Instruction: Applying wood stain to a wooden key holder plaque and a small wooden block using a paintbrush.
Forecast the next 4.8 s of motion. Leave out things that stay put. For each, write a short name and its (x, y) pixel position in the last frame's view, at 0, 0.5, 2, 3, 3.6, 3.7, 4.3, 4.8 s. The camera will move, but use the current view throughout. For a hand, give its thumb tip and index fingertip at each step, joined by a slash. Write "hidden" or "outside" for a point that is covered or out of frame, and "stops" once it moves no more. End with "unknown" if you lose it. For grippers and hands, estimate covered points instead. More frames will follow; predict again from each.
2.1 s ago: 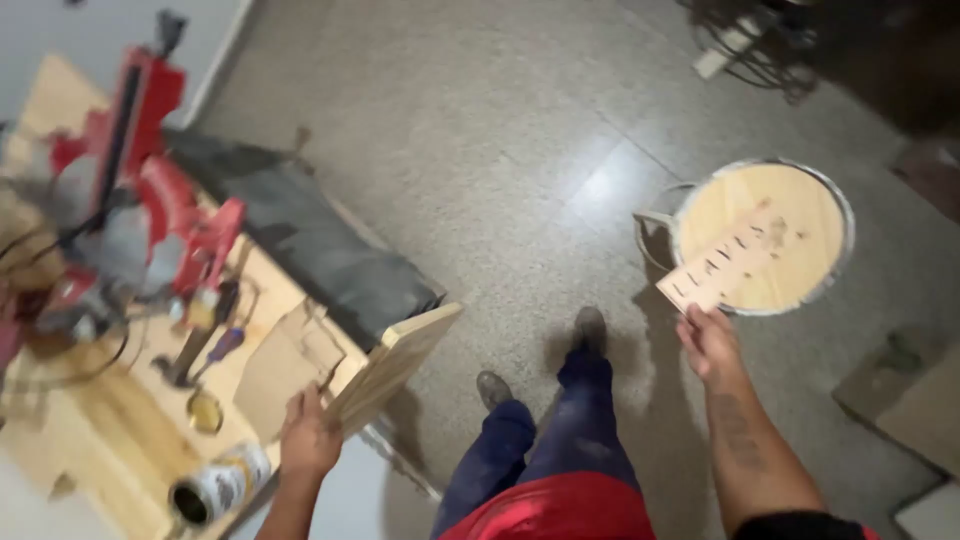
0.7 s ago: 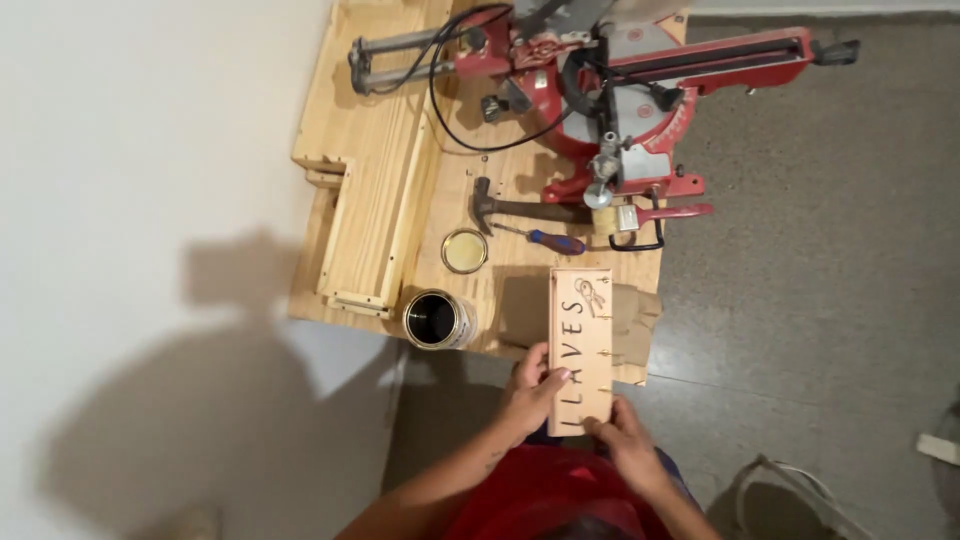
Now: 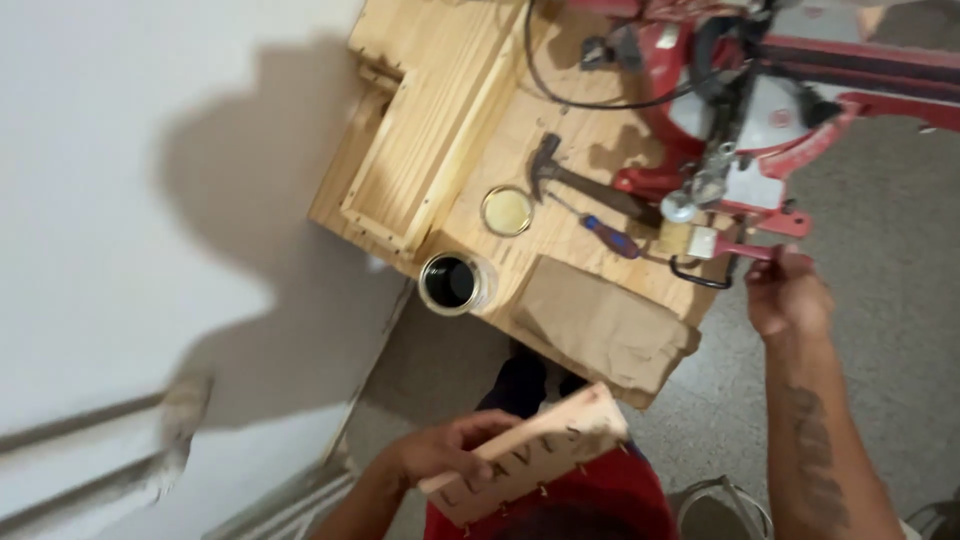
wooden LLAVES key holder plaque: (525, 456) (431, 415) (308, 345) (292, 325) (309, 355) (315, 360) (322, 351) (334, 373)
red-handled paintbrush: (723, 246) (560, 302) (447, 282) (509, 273) (472, 272) (484, 265) (428, 371) (475, 317)
left hand: (490, 469)/(524, 427) (388, 433)/(427, 413) (286, 378)/(309, 335) (255, 348)/(305, 303) (271, 374)/(300, 314) (272, 380)/(306, 309) (277, 368)/(306, 289) (284, 387)/(336, 302)
right hand: (780, 247)/(790, 256) (610, 287)/(607, 301) (448, 276)/(452, 270) (548, 262)/(528, 275) (493, 286)/(517, 282) (513, 286)/(538, 273) (450, 386)/(466, 393) (483, 343)/(512, 338)

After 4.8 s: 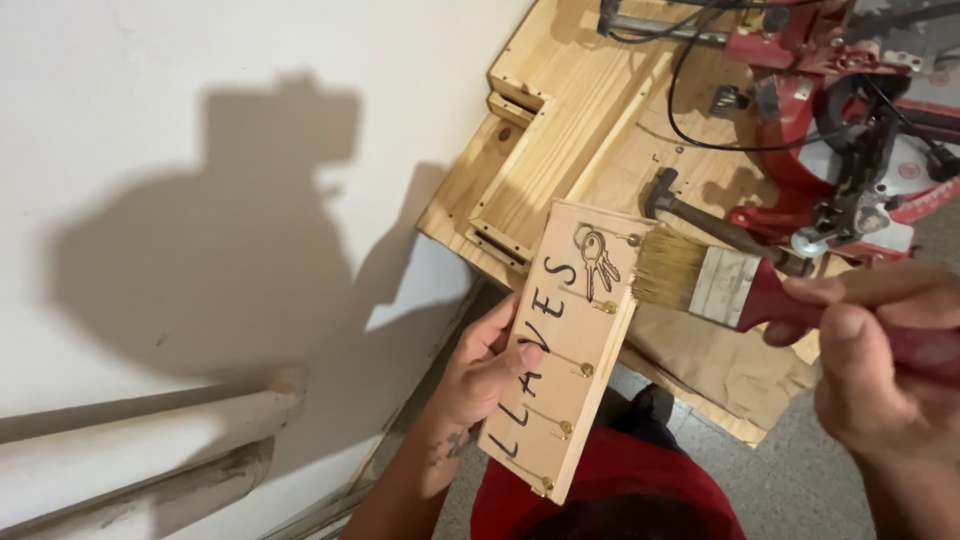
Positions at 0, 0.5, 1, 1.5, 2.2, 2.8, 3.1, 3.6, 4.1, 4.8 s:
wooden LLAVES key holder plaque: (567, 349) (593, 363) (594, 360) (613, 365) (622, 360) (619, 377) (615, 379) (626, 386) (644, 406) (643, 402)
red-handled paintbrush: (768, 297) (803, 348) (811, 337) (809, 395) (748, 457) (831, 339) (805, 373) (861, 333) (861, 392) (802, 462)
left hand: (534, 354)/(555, 287) (570, 356)/(591, 297) (571, 343)/(595, 284) (583, 347)/(618, 307) (593, 344)/(626, 296) (593, 371)/(606, 299) (590, 376)/(599, 303) (603, 382)/(612, 306) (623, 410)/(633, 332) (620, 399)/(630, 324)
right hand: (834, 308)/(839, 311) (846, 376)/(919, 381) (843, 344)/(906, 349) (858, 456)/(913, 429) (778, 513)/(857, 504) (884, 360)/(916, 394) (866, 394)/(907, 398) (916, 357)/(844, 341) (900, 435)/(912, 509) (834, 506)/outside

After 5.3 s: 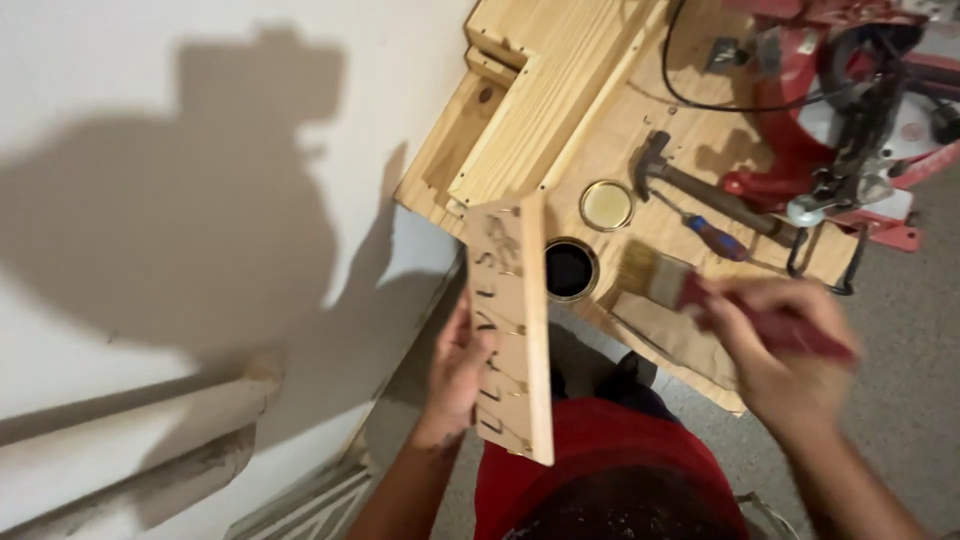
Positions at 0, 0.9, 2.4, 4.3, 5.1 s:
wooden LLAVES key holder plaque: (510, 326) (456, 344) (533, 296) (677, 207) (665, 210)
red-handled paintbrush: (708, 299) (582, 264) (737, 266) (956, 432) outside
left hand: (495, 338)/(491, 282) (434, 352)/(423, 304) (526, 314)/(514, 256) (680, 239)/(597, 151) (687, 247)/(596, 141)
right hand: (713, 297)/(736, 308) (576, 266)/(586, 256) (775, 238)/(742, 257) outside outside

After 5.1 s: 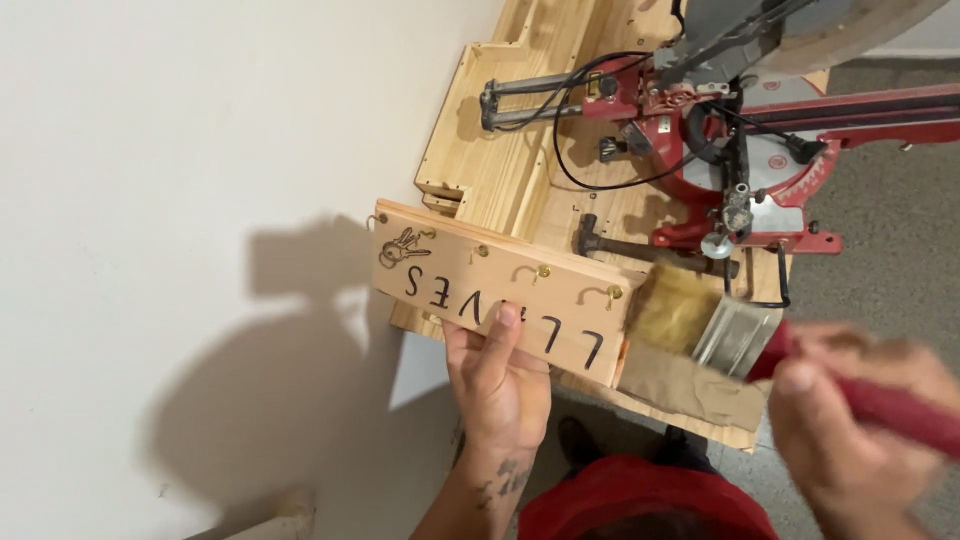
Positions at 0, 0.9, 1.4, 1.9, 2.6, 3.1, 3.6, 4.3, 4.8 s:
wooden LLAVES key holder plaque: (501, 293) (504, 300) (524, 309) (529, 317) (522, 315) (532, 310) (524, 297) (515, 301) (538, 299)
red-handled paintbrush: (780, 351) (774, 357) (779, 396) (766, 372) (742, 413) (784, 391) (741, 414) (749, 409) (762, 433)
left hand: (509, 314)/(452, 260) (518, 324)/(456, 266) (517, 316)/(491, 261) (513, 320)/(509, 273) (514, 317)/(498, 265) (526, 316)/(501, 258) (520, 311)/(473, 258) (522, 316)/(463, 266) (539, 312)/(486, 260)
right hand: (789, 370)/(800, 385) (776, 358)/(770, 395) (796, 396)/(778, 458) (772, 378)/(771, 419) (744, 425)/(728, 446) (780, 402)/(781, 411) (738, 423)/(728, 425) (750, 411)/(754, 425) (771, 437)/(782, 444)

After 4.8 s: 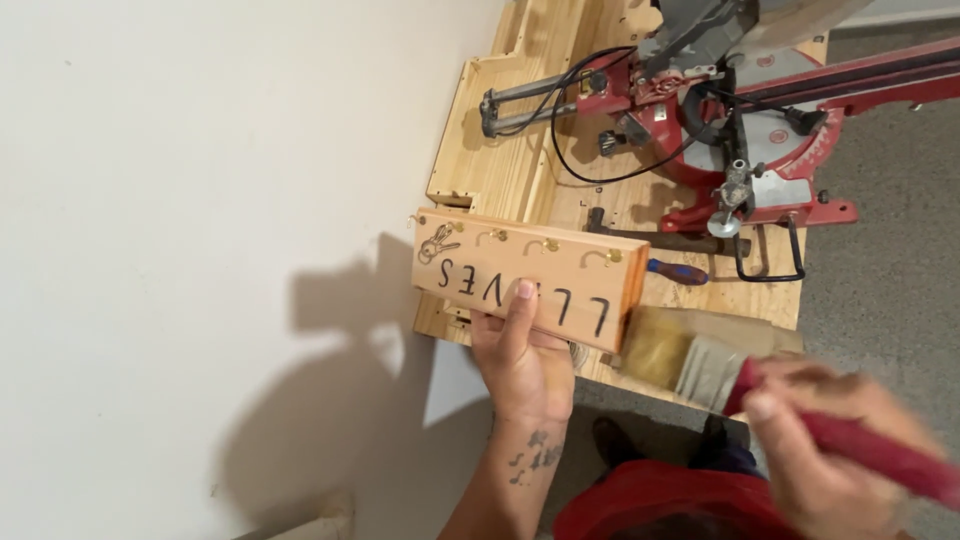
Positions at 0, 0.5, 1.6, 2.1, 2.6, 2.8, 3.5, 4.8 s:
wooden LLAVES key holder plaque: (528, 280) (555, 287) (587, 297) (597, 285) (606, 281) (593, 277) (592, 288) (614, 303)
red-handled paintbrush: (747, 386) (844, 375) (765, 333) (767, 291) (769, 297) (740, 356) (734, 400) (745, 530)
left hand: (526, 290)/(480, 251) (548, 309)/(513, 242) (570, 297)/(552, 237) (585, 294)/(559, 227) (596, 289)/(568, 225) (589, 284)/(558, 228) (581, 293)/(556, 243) (595, 296)/(609, 261)
right hand: (755, 388)/(767, 393) (868, 388)/(862, 373) (775, 340)/(790, 345) (772, 311)/(814, 295) (766, 317)/(804, 327) (736, 365)/(780, 385) (738, 398)/(774, 414) outside/(727, 513)

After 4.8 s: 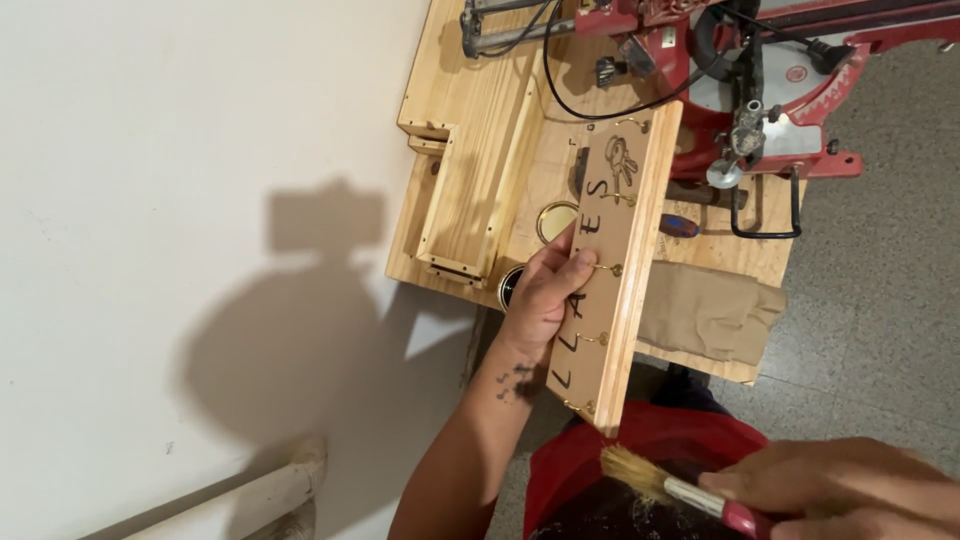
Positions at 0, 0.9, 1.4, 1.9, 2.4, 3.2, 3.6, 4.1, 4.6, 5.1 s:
wooden LLAVES key holder plaque: (610, 267) (632, 278) (632, 279) (612, 348) (502, 320) (421, 387) (404, 383) (401, 390) (423, 392) (441, 379)
red-handled paintbrush: (732, 513) (768, 310) (742, 411) (903, 282) (838, 288) (537, 273) (536, 271) (526, 281) (528, 283) (578, 263)
left hand: (592, 260)/(607, 217) (608, 269)/(588, 228) (616, 281)/(607, 206) (597, 356)/(610, 268) (495, 338)/(485, 288) (402, 393)/(401, 372) (402, 392)/(401, 384) (411, 392)/(405, 390) (439, 399)/(428, 396) (446, 395)/(444, 387)
right hand: (770, 536)/(713, 493) (749, 336)/(736, 319) (749, 447)/(766, 454) (914, 315)/outside (848, 280)/(854, 283) (527, 281)/(530, 272) (528, 282)/(533, 274) (521, 298)/(519, 288) (525, 296)/(522, 286) (585, 256)/(586, 263)

